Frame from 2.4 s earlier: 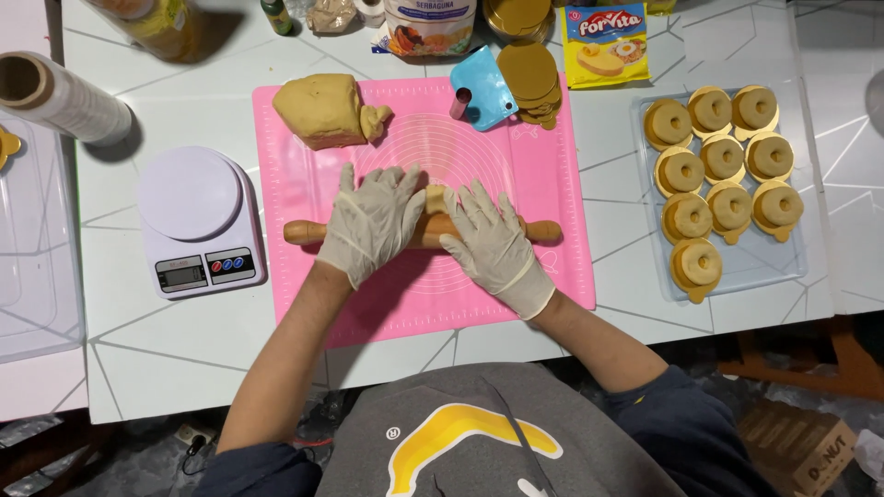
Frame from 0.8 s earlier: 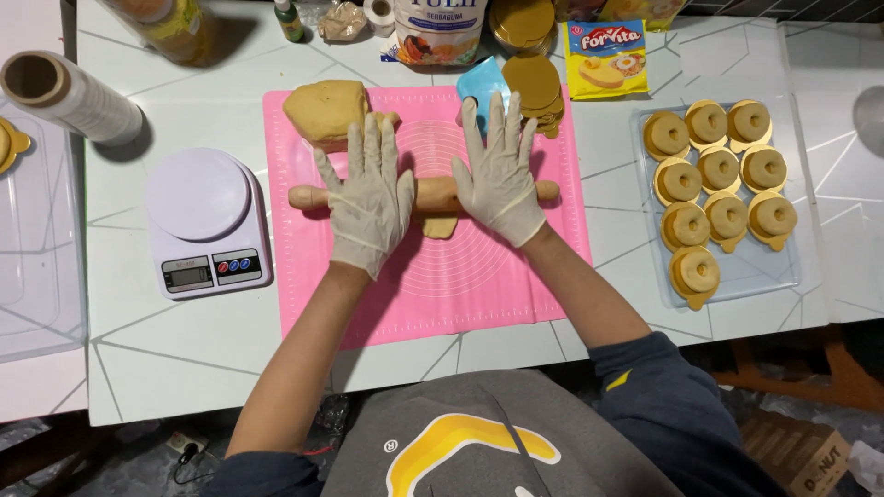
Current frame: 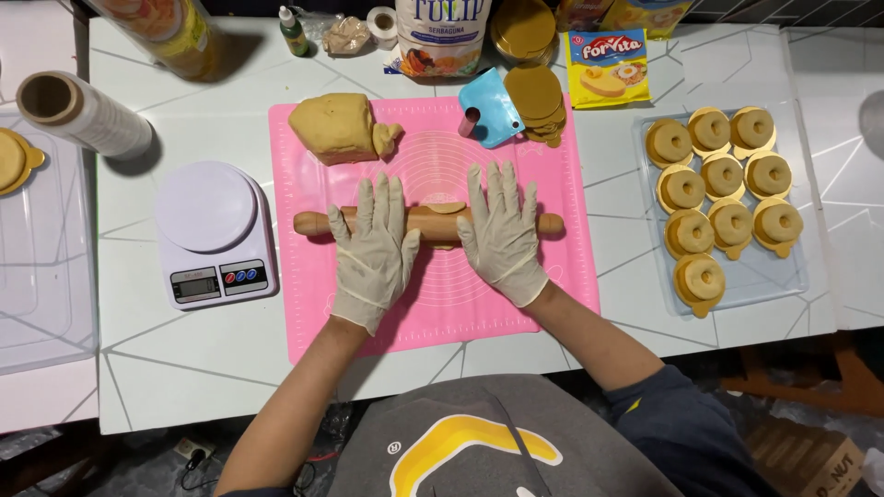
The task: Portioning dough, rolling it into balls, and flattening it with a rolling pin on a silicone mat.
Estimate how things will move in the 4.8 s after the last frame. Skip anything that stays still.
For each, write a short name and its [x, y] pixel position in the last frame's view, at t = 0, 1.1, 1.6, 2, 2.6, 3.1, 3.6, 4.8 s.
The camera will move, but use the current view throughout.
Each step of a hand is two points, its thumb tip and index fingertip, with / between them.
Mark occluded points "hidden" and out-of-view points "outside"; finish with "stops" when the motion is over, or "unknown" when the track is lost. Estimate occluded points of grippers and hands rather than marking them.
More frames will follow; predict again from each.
wooden rolling pin: [430, 224] [427, 177] [426, 193] [425, 200] [429, 225] [433, 244] [431, 251] [425, 209]
left hand: [417, 230]/[398, 182] [423, 197]/[406, 139] [419, 212]/[409, 164] [410, 201]/[407, 165] [408, 218]/[403, 190] [404, 242]/[405, 211] [405, 255]/[405, 219] [401, 182]/[380, 130]
right hand: [459, 219]/[471, 171] [462, 194]/[474, 149] [470, 211]/[484, 164] [479, 181]/[472, 150] [475, 216]/[476, 188] [474, 252]/[483, 218] [477, 252]/[481, 220] [484, 169]/[486, 137]

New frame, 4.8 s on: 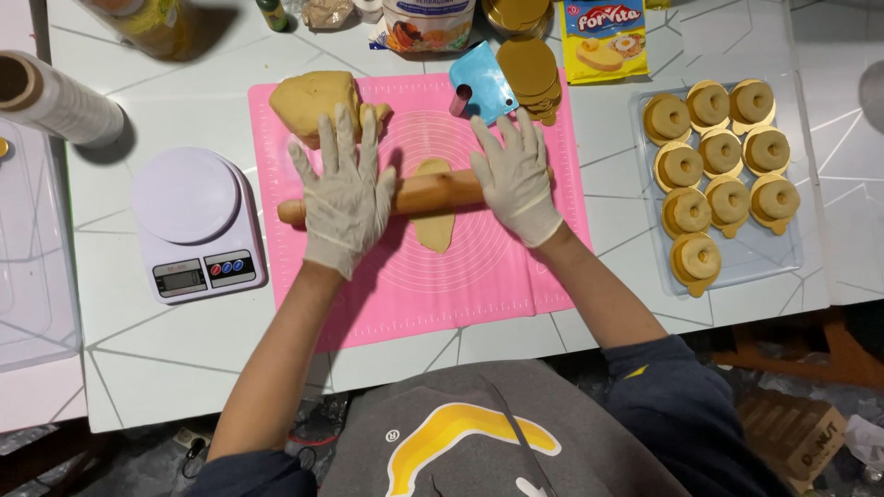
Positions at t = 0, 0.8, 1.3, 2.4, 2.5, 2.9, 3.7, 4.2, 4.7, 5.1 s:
wooden rolling pin: [416, 196] [417, 180] [423, 225] [585, 112] [585, 113] [591, 125] stops
small piece of dough: [434, 217] [430, 212] [435, 200] [438, 209] [441, 210] [439, 200] [462, 204] [458, 236] [418, 194] [425, 194]
left hand: [391, 168]/[367, 113] [391, 143]/[362, 86] [409, 239]/[395, 189] [435, 180]/[430, 179] [437, 181]/[431, 180] [432, 180]/[423, 153] [440, 202]/[439, 202] [475, 267]/[478, 264] [433, 206]/[448, 210] [439, 210]/[409, 179]
right hand: [476, 153]/[478, 120] [469, 138]/[488, 83] [466, 259]/[471, 208] [576, 172]/[628, 151] [562, 165]/[611, 138] [456, 170]/[452, 174] [482, 164]/[473, 172] [451, 192]/[442, 184] [455, 198]/[445, 168] [452, 196]/[440, 173]

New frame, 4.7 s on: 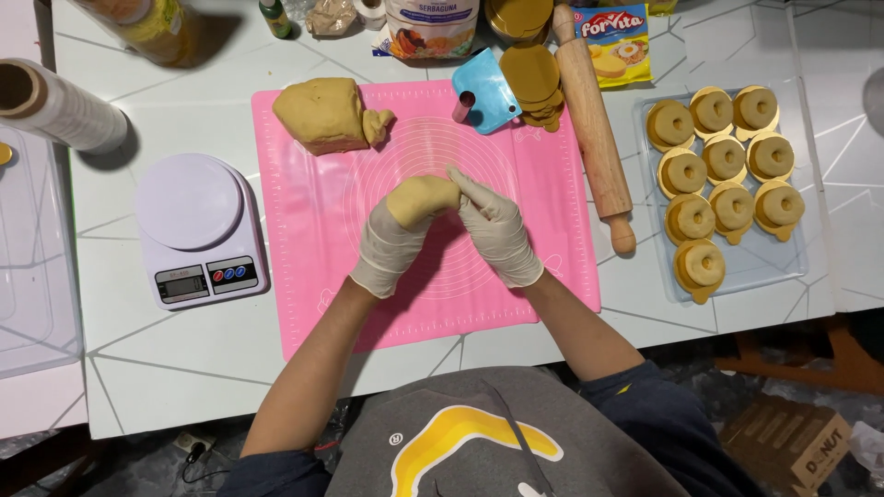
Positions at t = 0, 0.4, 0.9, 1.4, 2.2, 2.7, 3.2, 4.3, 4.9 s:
small piece of dough: [421, 197] [428, 198] [443, 221] [443, 224] [424, 210] [439, 203] [440, 199] [447, 196] [452, 195]
left hand: [436, 210]/[451, 214] [443, 214]/[412, 183] [473, 269]/[444, 160] [486, 244]/[465, 190] [437, 201]/[428, 207] [451, 212]/[445, 177] [445, 205]/[435, 180] [458, 214]/[446, 194] [452, 204]/[437, 184]
right hand: [458, 202]/[449, 172] [456, 200]/[443, 177] [457, 215]/[440, 189] [443, 220]/[433, 208] [426, 235]/[431, 187] [441, 212]/[442, 187] [443, 204]/[432, 202] [447, 202]/[447, 175] [449, 205]/[437, 184]

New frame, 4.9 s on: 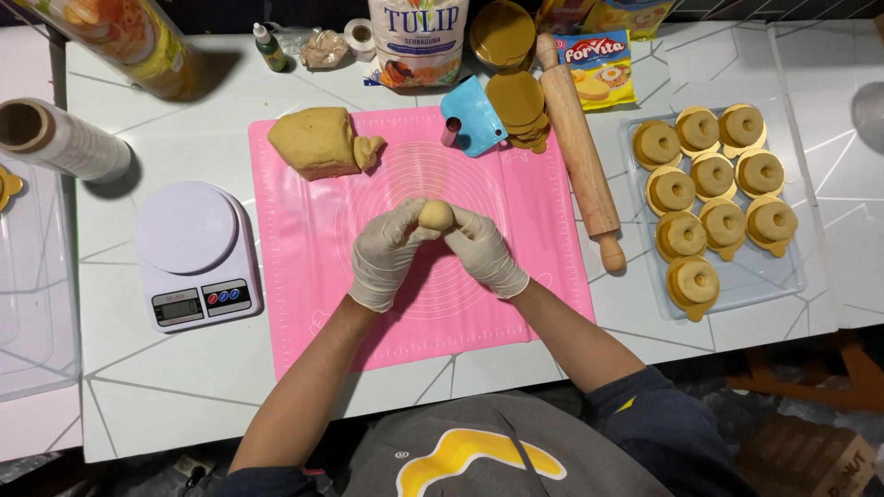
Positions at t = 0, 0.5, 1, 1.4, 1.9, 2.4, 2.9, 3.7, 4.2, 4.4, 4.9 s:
small piece of dough: [437, 217] [438, 209] [436, 216] [428, 224] [432, 222] [447, 218] [435, 221] [451, 243] [426, 251] [432, 251] [449, 252]
left hand: [438, 226]/[422, 206] [429, 222]/[425, 207] [443, 235]/[428, 221] [443, 251]/[422, 181] [452, 235]/[433, 197] [445, 234]/[440, 193] [457, 238]/[440, 196] [458, 235]/[442, 189] [385, 208]/[379, 159] [406, 234]/[396, 181] [440, 243]/[431, 191]
right hand: [433, 226]/[421, 206] [439, 213]/[427, 200] [426, 227]/[418, 211] [427, 233]/[415, 237] [437, 230]/[422, 224] [435, 229]/[437, 212] [435, 234]/[434, 221] [466, 216]/[430, 185] [436, 245]/[414, 196] [424, 244]/[407, 200] [463, 205]/[439, 162]

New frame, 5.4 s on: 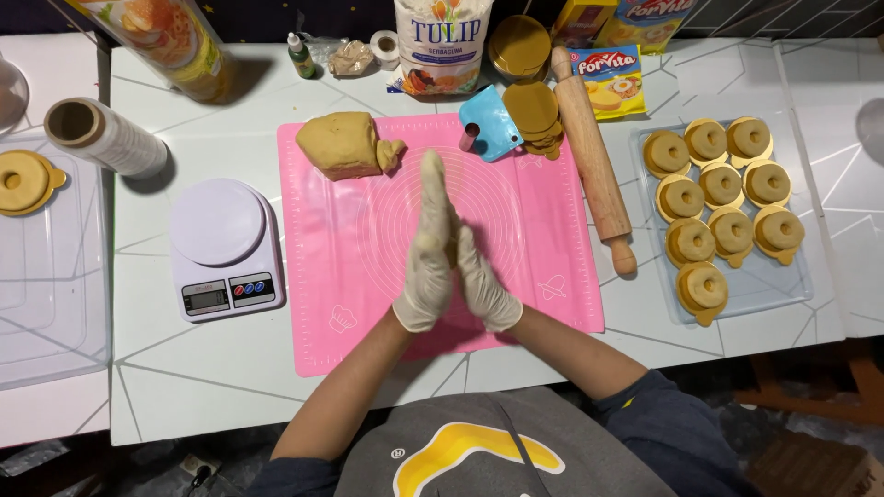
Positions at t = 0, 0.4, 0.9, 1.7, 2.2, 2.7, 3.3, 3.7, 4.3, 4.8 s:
left hand: [428, 227]/[433, 159] [406, 216]/[415, 151] [392, 203]/[403, 150] [403, 196]/[411, 149] [448, 237]/[442, 181] [441, 261]/[450, 180] [442, 223]/[419, 175] [423, 215]/[414, 158] [398, 201]/[399, 143] [451, 228]/[430, 172]
right hand: [458, 226]/[441, 196] [445, 234]/[437, 194] [447, 239]/[439, 197] [455, 234]/[447, 189] [458, 230]/[448, 190] [446, 210]/[433, 168] [443, 224]/[436, 189] [474, 235]/[460, 179] [446, 253]/[437, 203] [448, 243]/[437, 196]

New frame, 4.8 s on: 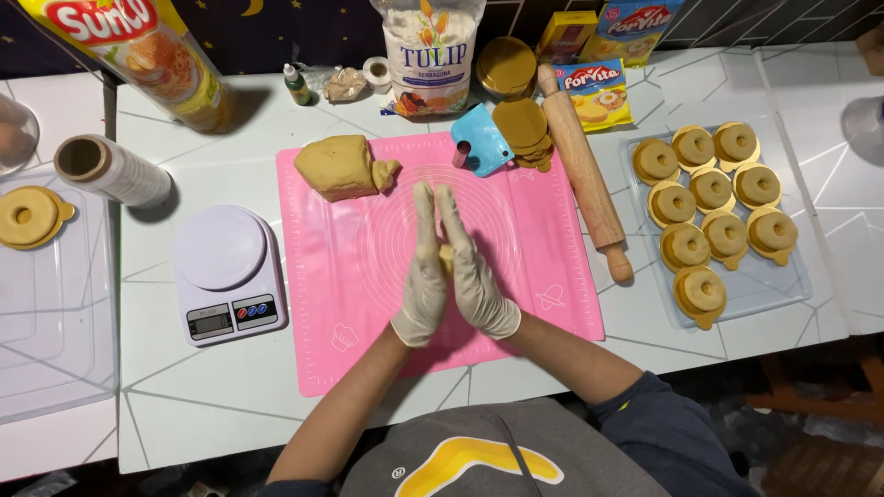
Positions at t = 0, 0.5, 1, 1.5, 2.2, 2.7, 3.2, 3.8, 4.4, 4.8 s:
small piece of dough: [446, 257] [444, 258] [424, 262] [437, 248] [444, 240] [443, 241] stops
left hand: [445, 245]/[423, 191] [425, 250]/[418, 186] [400, 222]/[385, 165] [427, 228]/[444, 216] [419, 244]/[412, 218] [438, 267]/[425, 229] [422, 264]/[410, 229] [444, 269]/[441, 236] [411, 260]/[404, 227] [411, 265]/[403, 230]
right hand: [442, 259]/[431, 214] [434, 267]/[424, 218] [432, 274]/[422, 225] [426, 264]/[425, 209] [435, 259]/[438, 223] [435, 267]/[442, 217] [442, 265]/[431, 233] [456, 253]/[446, 219] [443, 263]/[430, 231] [444, 262]/[433, 226]

